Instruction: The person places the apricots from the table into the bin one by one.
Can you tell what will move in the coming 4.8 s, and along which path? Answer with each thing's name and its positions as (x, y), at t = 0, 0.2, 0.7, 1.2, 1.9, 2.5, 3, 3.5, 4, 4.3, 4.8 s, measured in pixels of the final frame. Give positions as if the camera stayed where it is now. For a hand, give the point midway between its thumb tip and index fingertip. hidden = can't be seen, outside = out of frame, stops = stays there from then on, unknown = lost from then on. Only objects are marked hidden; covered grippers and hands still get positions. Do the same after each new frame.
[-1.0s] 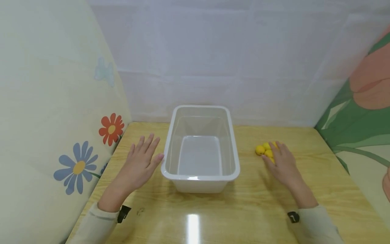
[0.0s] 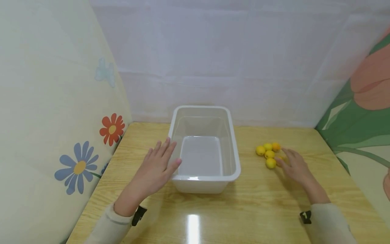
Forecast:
yellow apricot: (281, 161) (281, 161) (281, 161) (281, 161) (281, 161) (280, 155) (276, 151) (269, 147) (261, 143) (256, 139) (248, 136)
right hand: (273, 153) (274, 154) (273, 156) (273, 159) (274, 161) (273, 155) (269, 151) (261, 147) (252, 143) (247, 140) (239, 136)

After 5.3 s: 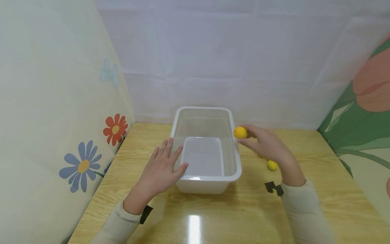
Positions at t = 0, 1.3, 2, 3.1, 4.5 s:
yellow apricot: (241, 133) (221, 129) (212, 134) (204, 157) (204, 157)
right hand: (230, 134) (211, 132) (209, 126) (224, 126) (255, 136)

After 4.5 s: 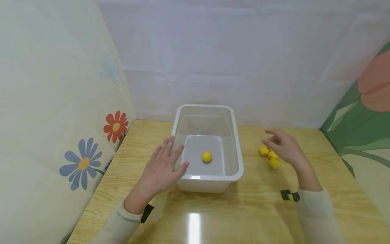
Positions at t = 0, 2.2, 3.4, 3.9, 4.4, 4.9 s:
yellow apricot: (274, 164) (274, 164) (274, 163) (276, 160) (275, 155) (270, 150)
right hand: (257, 135) (270, 162) (270, 163) (272, 160) (271, 155) (265, 149)

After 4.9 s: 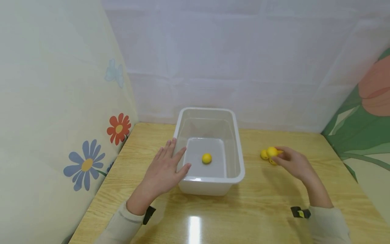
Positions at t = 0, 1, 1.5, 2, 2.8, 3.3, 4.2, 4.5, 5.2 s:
yellow apricot: (272, 152) (257, 140) (251, 135) (244, 131) (197, 142) stops
right hand: (266, 152) (252, 140) (244, 135) (237, 130) (229, 125) (233, 125) (252, 130) (257, 133) (266, 140)

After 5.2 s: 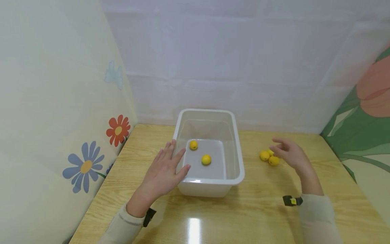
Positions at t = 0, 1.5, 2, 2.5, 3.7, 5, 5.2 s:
yellow apricot: (274, 161) (274, 161) (274, 161) (273, 161) (271, 150) (256, 136) (252, 135)
right hand: (265, 141) (270, 158) (270, 160) (269, 161) (265, 149) (250, 135) (247, 134)

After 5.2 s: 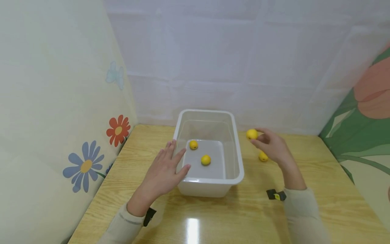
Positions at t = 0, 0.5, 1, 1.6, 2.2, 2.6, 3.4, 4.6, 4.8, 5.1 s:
yellow apricot: (252, 135) (244, 131) (238, 129) (221, 152) stops
right hand: (246, 134) (239, 131) (232, 130) (230, 128) (240, 129) (251, 130) (260, 139) (260, 151) (260, 153) (260, 154)

